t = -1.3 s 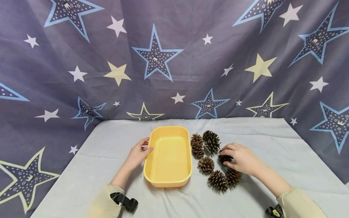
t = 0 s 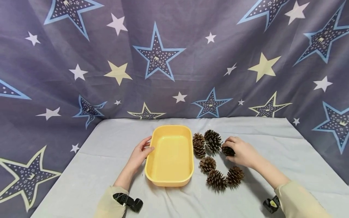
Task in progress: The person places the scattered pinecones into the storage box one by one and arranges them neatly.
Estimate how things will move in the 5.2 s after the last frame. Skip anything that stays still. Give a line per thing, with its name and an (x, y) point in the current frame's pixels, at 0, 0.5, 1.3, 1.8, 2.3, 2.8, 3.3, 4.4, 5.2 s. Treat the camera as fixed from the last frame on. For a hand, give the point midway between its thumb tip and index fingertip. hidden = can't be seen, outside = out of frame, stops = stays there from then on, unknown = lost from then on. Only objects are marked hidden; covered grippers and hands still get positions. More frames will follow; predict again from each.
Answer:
small dark brown pinecone: (228, 151) (226, 143) (213, 137) (202, 134) (191, 133) (180, 135) (173, 137) (167, 140) (167, 139)
right hand: (220, 151) (218, 141) (205, 135) (194, 131) (183, 130) (172, 134) (167, 136) (161, 137) (161, 135)

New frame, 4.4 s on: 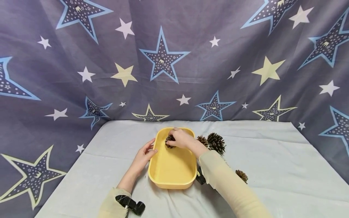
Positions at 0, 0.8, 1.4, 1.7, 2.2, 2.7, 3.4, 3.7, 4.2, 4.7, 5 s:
right hand: (164, 138) (164, 136) (167, 135) (169, 134) (177, 133) (190, 135) (194, 147) (194, 149) (195, 150) (196, 148) (197, 146)

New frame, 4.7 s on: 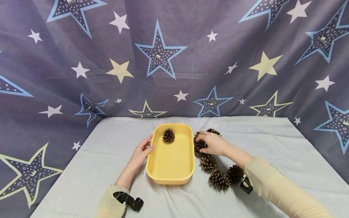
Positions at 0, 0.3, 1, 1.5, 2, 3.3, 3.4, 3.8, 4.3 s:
brown oval pinecone: (201, 145) (201, 144) (202, 138) (199, 134) (192, 131) (182, 133) stops
right hand: (194, 145) (195, 143) (194, 136) (191, 133) (184, 129) (175, 133) stops

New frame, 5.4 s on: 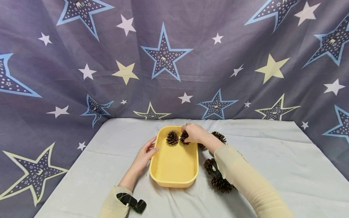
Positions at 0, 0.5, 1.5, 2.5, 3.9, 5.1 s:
light brown pinecone: (202, 145) (202, 145) (202, 145) (203, 140) (205, 135) (196, 131)
right hand: (180, 136) (180, 136) (187, 130) (196, 138) (198, 136) (188, 132)

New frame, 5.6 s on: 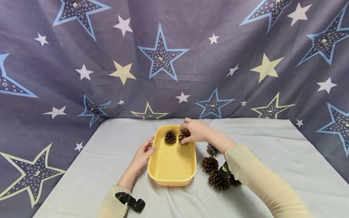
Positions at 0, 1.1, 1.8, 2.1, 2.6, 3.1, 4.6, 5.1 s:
light brown pinecone: (185, 134) (172, 145) (169, 146) stops
right hand: (177, 136) (166, 146) (163, 147) (162, 146) (162, 145) (163, 145) (175, 138) (183, 138)

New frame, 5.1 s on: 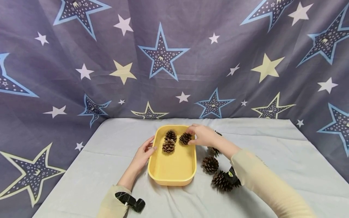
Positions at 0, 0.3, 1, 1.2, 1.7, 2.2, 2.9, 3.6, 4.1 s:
dark pinecone with pale tips: (214, 150) (214, 150) (214, 150) (216, 144) (216, 145) (216, 146) (216, 145) (216, 147) (215, 143)
right hand: (184, 137) (190, 137) (205, 141) (206, 142) (209, 145) (210, 146) (209, 146) (208, 146) (208, 143)

